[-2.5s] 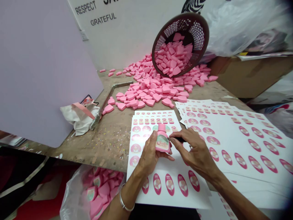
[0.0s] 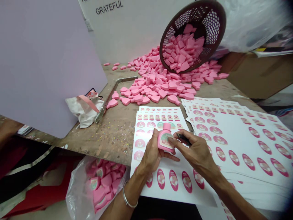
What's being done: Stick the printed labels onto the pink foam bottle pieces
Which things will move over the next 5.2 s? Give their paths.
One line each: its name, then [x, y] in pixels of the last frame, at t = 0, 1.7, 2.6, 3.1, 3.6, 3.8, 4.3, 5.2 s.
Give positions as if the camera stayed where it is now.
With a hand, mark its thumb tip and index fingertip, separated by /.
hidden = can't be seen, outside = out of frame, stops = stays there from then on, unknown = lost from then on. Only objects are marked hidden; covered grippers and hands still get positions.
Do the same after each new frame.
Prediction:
pink foam bottle: [173, 99] [173, 99] [166, 126] [167, 126] [165, 125] [167, 126] [166, 127] [151, 144]
small black blade tool: [184, 140] [183, 98] [181, 122] [179, 122] [192, 123] [190, 126] [189, 127] [180, 113]
green printed label: [172, 126] [172, 126] [173, 125] [173, 125] [173, 122] [169, 125] [168, 127] [150, 143]
left hand: [157, 128]/[173, 138] [116, 151]/[117, 147] [175, 118]/[171, 121] [175, 118]/[171, 121] [161, 113]/[172, 120] [160, 113]/[174, 121] [158, 113]/[174, 123] [156, 145]/[154, 139]
right hand: [170, 136]/[173, 140] [179, 101]/[179, 100] [179, 122]/[179, 123] [176, 122]/[178, 123] [183, 119]/[180, 116] [177, 121]/[174, 121] [176, 123]/[173, 123] [167, 113]/[169, 108]

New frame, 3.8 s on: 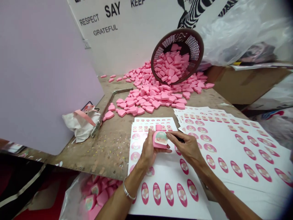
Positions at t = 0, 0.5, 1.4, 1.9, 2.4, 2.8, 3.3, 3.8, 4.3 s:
pink foam bottle: [160, 138] [159, 139] [145, 158] hidden hidden hidden hidden hidden hidden
pink foam bottle: [149, 109] [149, 109] [149, 109] [147, 108] [147, 137] [149, 138] stops
small black blade tool: [179, 139] [178, 140] [171, 126] [152, 108] [165, 131] [163, 134] [164, 134] [162, 133] [166, 137]
green printed label: [161, 138] [160, 140] [144, 156] hidden hidden hidden hidden hidden hidden
left hand: [151, 127]/[165, 134] [150, 128]/[165, 136] [149, 159]/[148, 152] unknown
right hand: [167, 135]/[165, 133] [166, 137]/[164, 136] [159, 126]/[161, 121] [148, 113]/[152, 111] [162, 131]/[162, 130] [161, 133]/[162, 135] [162, 133]/[163, 135] [159, 134]/[162, 134] [157, 135]/[155, 132]

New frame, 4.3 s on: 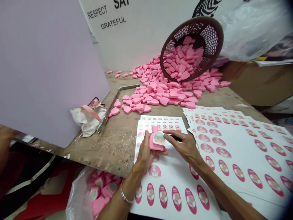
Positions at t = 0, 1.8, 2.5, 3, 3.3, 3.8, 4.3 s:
pink foam bottle: [147, 109] [142, 108] [168, 152] [169, 153] [171, 152] [155, 152] [152, 148]
small black blade tool: [175, 138] [150, 108] [198, 155] outside [278, 158] [199, 148] [187, 153]
white sheet of printed labels: [168, 164] [168, 164] [179, 166] [236, 164] [222, 163] [174, 168] [169, 167]
right hand: [166, 135]/[164, 132] [145, 114]/[149, 111] [194, 155]/[199, 156] [265, 147]/[275, 153] [256, 153]/[259, 158] [187, 145]/[195, 150] [188, 152]/[187, 146]

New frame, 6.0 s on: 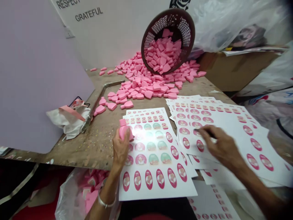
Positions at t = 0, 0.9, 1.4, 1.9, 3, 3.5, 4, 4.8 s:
pink foam bottle: hidden [160, 163] [160, 163] [154, 160] [150, 158] hidden hidden hidden
pink foam bottle: hidden hidden hidden hidden hidden [146, 93] [146, 99] [154, 98]
small black blade tool: [201, 131] [180, 157] [181, 159] [175, 161] [172, 154] [158, 105] [151, 99] [174, 139]
white sheet of printed labels: [224, 131] [221, 125] stops
green printed label: [166, 158] [166, 158] [165, 159] [153, 167] [141, 161] hidden hidden hidden
right hand: [202, 130]/[202, 131] [177, 155]/[177, 157] [174, 157]/[179, 160] [166, 159]/[163, 156] [159, 159]/[165, 149] [154, 106]/[156, 102] [147, 99]/[150, 100] [170, 139]/[174, 133]

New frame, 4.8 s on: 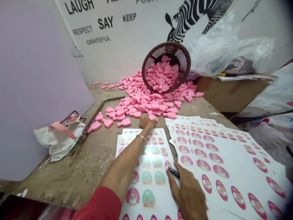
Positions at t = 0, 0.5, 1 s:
pink foam bottle: [152, 118] [153, 140] [142, 200]
small black blade tool: [174, 172] [182, 172] [171, 175]
left hand: [157, 119]/[149, 118] [154, 147]/[156, 144] [150, 188]/[151, 185]
right hand: [170, 172]/[174, 163] [170, 173]/[175, 158] [164, 177]/[162, 169]

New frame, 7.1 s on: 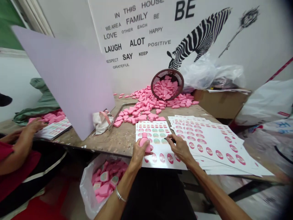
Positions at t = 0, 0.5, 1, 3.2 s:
pink foam bottle: [145, 144] [152, 137] [152, 136] hidden
small black blade tool: [170, 139] [163, 138] [164, 138] [155, 117]
left hand: [150, 139]/[149, 140] [155, 132]/[154, 135] [154, 133]/[154, 135] unknown
right hand: [168, 138]/[168, 140] [162, 137]/[163, 139] [160, 137]/[162, 138] [152, 116]/[155, 118]

